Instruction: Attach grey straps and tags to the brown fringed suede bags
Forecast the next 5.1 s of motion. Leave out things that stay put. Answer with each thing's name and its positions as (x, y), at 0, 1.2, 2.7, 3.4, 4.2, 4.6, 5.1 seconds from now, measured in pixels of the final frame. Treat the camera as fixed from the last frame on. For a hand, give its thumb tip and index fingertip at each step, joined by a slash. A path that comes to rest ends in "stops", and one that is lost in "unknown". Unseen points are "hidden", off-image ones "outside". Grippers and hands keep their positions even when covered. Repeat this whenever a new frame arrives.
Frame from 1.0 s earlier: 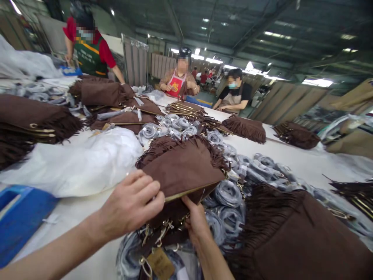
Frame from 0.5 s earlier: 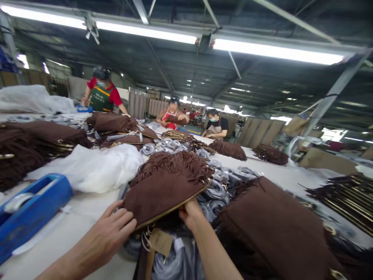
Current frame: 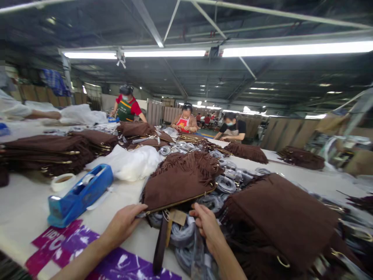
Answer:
brown fringed suede bag: (178, 184) (174, 187) (173, 179) (169, 178) (164, 176) stops
left hand: (139, 217)/(147, 209) (143, 218)/(154, 211) (153, 174)/(150, 181) (151, 194)/(158, 177) (154, 196)/(159, 198) (155, 194)/(159, 196) (153, 192)/(157, 194)
right hand: (192, 203)/(192, 207) (151, 216)/(149, 218) (172, 202)/(167, 204) (157, 199)/(155, 205) (161, 195)/(162, 209) (160, 206)/(161, 215) (160, 203)/(161, 213)

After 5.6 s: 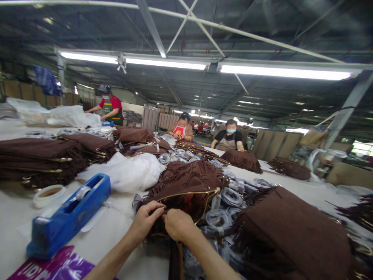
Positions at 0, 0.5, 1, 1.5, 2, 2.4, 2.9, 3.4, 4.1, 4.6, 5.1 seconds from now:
brown fringed suede bag: (182, 191) (198, 201) (215, 197) stops
coiled grey strap with gold clasps: hidden (207, 274) outside (160, 245) (158, 253) (158, 263) (153, 257) (163, 258) (160, 255) (162, 259) (159, 263)
left hand: (164, 209)/(167, 211) (179, 192)/(181, 201) outside (172, 191)/(164, 205) (167, 205)/(168, 210) (173, 216)/(165, 229) (159, 223)/(159, 230) (190, 219)/(189, 225) (170, 206)/(171, 206) (169, 218)/(176, 214) (184, 221)/(183, 233)
right hand: (166, 220)/(164, 223) (174, 203)/(176, 207) (187, 211)/(187, 214) (187, 213)/(187, 220) (186, 215)/(186, 221) (183, 219)/(182, 227) (188, 214)/(187, 223) (192, 210)/(192, 218) (180, 219)/(181, 231) (181, 217)/(182, 226) (181, 224)/(184, 221)

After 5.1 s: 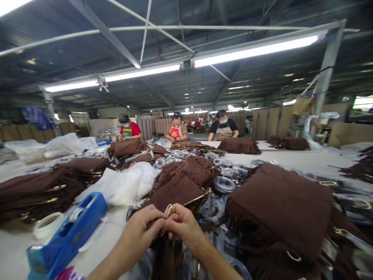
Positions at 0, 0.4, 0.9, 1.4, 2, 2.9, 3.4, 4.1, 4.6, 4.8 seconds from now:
brown fringed suede bag: (177, 191) (177, 191) (177, 191) (177, 191) (177, 191) (177, 191) (170, 198) (177, 189) (175, 196) (175, 191)
coiled grey strap with gold clasps: (143, 264) (146, 255) (143, 247) (145, 251) (147, 253) (147, 255) (138, 279) (165, 243) (182, 260) (178, 246)
left hand: (165, 220)/(167, 231) (162, 199)/(162, 209) (166, 201)/(163, 209) (168, 205)/(164, 212) (171, 209)/(169, 217) (166, 206)/(163, 216) (146, 261)/(154, 243) (163, 199)/(161, 196) (150, 222)/(154, 225) (147, 209)/(151, 215)
right hand: (161, 223)/(167, 220) (170, 207)/(177, 208) (175, 202)/(174, 202) (172, 205)/(173, 205) (171, 208)/(172, 205) (173, 214)/(166, 206) (180, 214)/(169, 209) (159, 250)/(160, 239) (173, 244)/(186, 252) (177, 219)/(185, 228)

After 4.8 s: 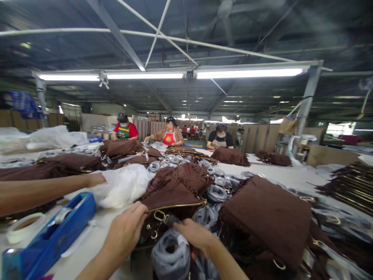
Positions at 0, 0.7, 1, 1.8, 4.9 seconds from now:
brown fringed suede bag: (172, 196) (158, 204) (154, 210) (146, 208) hidden
coiled grey strap with gold clasps: (171, 254) (150, 220) hidden hidden hidden
left hand: (143, 213)/(146, 220) (143, 213)/(142, 222) (149, 226)/(150, 234) (119, 229)/(134, 218) unknown
right hand: (172, 226)/(179, 235) (150, 224)/(156, 198) (140, 222)/(141, 204) (178, 203)/(177, 204) (215, 155)/(216, 154)

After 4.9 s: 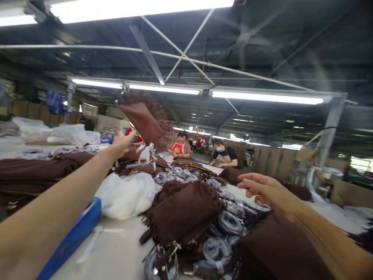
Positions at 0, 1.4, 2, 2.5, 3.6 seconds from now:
brown fringed suede bag: (181, 214) (161, 205) (169, 223) (172, 230) (157, 235)
right hand: (240, 181)/(239, 179) (195, 246)/(192, 247) (190, 267)/(184, 234) (205, 253)/(199, 253) (166, 249)/(159, 255)

